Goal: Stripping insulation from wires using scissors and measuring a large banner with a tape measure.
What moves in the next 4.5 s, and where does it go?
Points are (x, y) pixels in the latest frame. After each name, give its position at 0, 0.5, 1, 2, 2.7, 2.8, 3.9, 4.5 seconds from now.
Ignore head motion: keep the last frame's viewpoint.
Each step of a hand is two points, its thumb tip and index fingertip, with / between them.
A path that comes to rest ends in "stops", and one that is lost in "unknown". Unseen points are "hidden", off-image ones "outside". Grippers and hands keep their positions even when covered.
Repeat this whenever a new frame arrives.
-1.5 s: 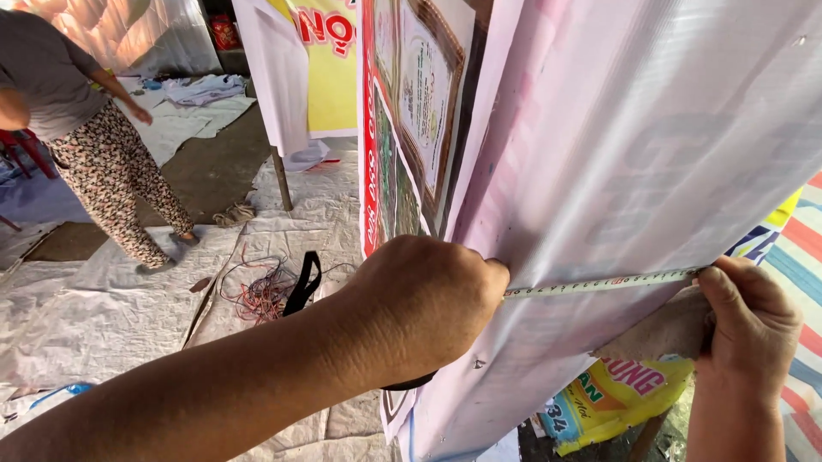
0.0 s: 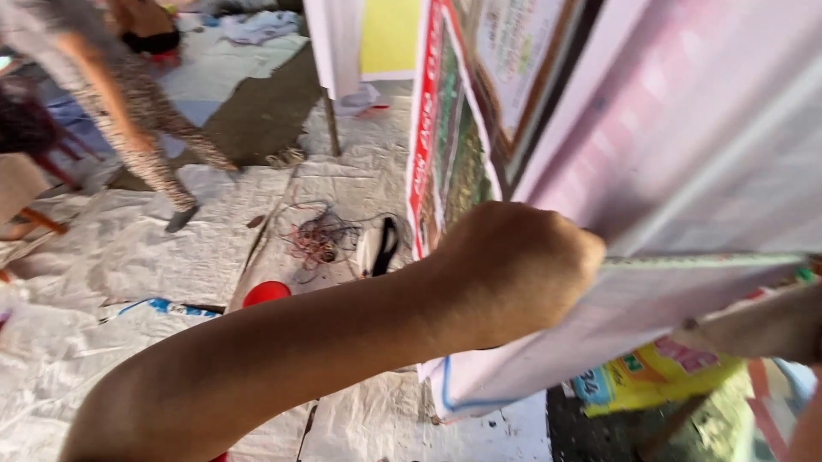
retractable tape measure: (687, 263) (663, 270) (629, 290) (584, 319) (597, 331) (598, 332) (563, 328) (556, 340)
beige cloth scrap: hidden (742, 328) (707, 340) (649, 349) (665, 358) (667, 361) (630, 359) (621, 371)
left hand: (561, 263)/(542, 286) (543, 280)/(534, 294) (519, 303)/(513, 315) (487, 336)/(479, 337) (499, 347)/(495, 352) (499, 344)/(494, 354) (487, 337)/(486, 343) (481, 347)/(480, 350)

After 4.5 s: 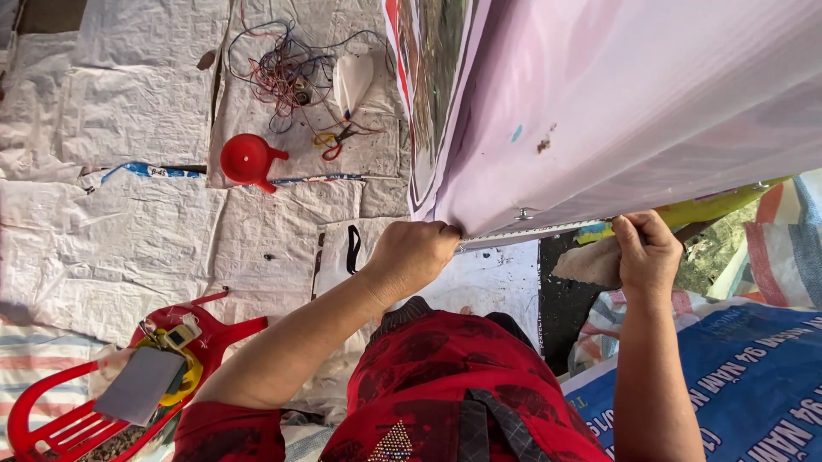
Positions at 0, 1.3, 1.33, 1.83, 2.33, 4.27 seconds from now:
retractable tape measure: (529, 234) (521, 228) (519, 229) (517, 217) (491, 14) (422, 214)
beige cloth scrap: (591, 263) (567, 262) (565, 264) (576, 243) (501, 57) hidden
left hand: (447, 241)/(445, 244) (455, 236)/(454, 240) (456, 236)/(454, 241) (444, 226)/(446, 224) (425, 94)/(428, 111) (423, 215)/(429, 211)
right hand: (616, 220)/(618, 224) (583, 223)/(585, 222) (583, 223)/(585, 222) (619, 222)/(631, 208) outside unknown

